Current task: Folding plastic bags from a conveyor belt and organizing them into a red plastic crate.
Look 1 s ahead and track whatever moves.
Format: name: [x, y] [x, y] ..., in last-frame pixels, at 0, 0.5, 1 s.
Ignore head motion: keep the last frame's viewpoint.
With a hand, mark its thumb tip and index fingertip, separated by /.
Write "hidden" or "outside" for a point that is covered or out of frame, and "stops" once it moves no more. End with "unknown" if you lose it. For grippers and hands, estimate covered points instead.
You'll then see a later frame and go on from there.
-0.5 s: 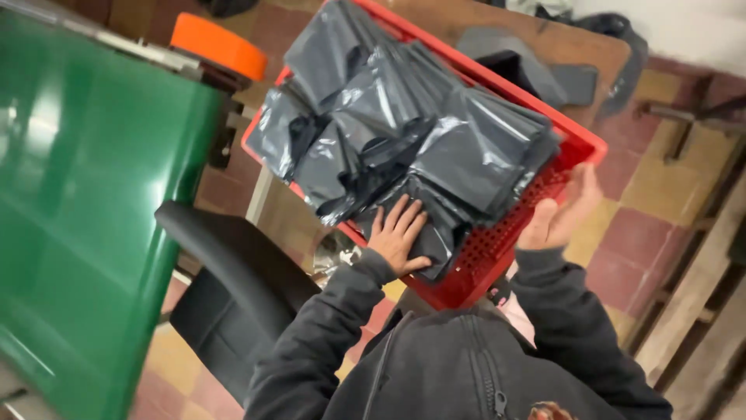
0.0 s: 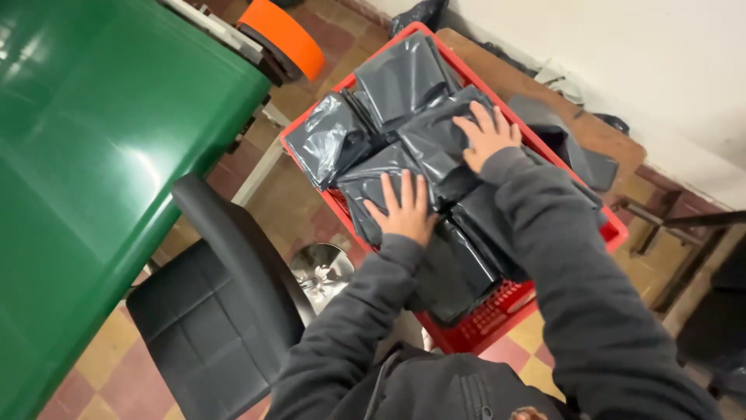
red plastic crate of folded bags: [452, 187] [452, 187] [446, 208]
left hand: [436, 219]/[417, 176] [335, 81]/[332, 92] [358, 97]/[354, 92]
right hand: [466, 157]/[457, 121] [633, 273]/[662, 267] [561, 313]/[543, 311]

